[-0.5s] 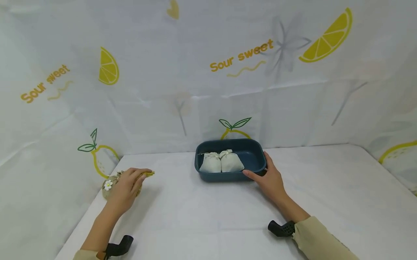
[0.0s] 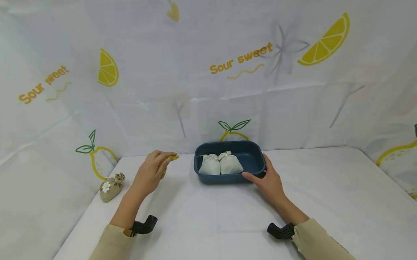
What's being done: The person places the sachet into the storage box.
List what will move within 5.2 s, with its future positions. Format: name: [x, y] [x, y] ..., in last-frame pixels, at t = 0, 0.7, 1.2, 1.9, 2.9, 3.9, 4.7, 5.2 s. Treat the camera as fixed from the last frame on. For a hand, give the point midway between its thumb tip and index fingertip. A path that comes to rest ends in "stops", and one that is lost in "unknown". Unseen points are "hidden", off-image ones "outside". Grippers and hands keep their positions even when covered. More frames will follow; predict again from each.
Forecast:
yellow patterned sachet: [168, 161] [205, 147] [221, 145] [221, 156] [217, 158] stops
left hand: [178, 158] [216, 142] [233, 142] [235, 152] [210, 151] [138, 155] [128, 168] [124, 171]

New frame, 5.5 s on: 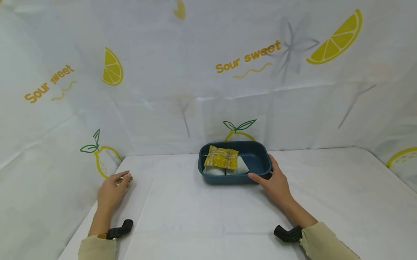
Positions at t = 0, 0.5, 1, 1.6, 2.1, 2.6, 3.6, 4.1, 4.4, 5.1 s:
burlap sachet with white flower: [121, 184] [122, 184] [122, 184] [120, 180] [130, 170] [159, 155] [221, 147] [240, 149] [250, 150] [261, 157]
left hand: [132, 174] [132, 176] [133, 182] [132, 179] [142, 167] [172, 152] [233, 146] [250, 147] [260, 151] [269, 160]

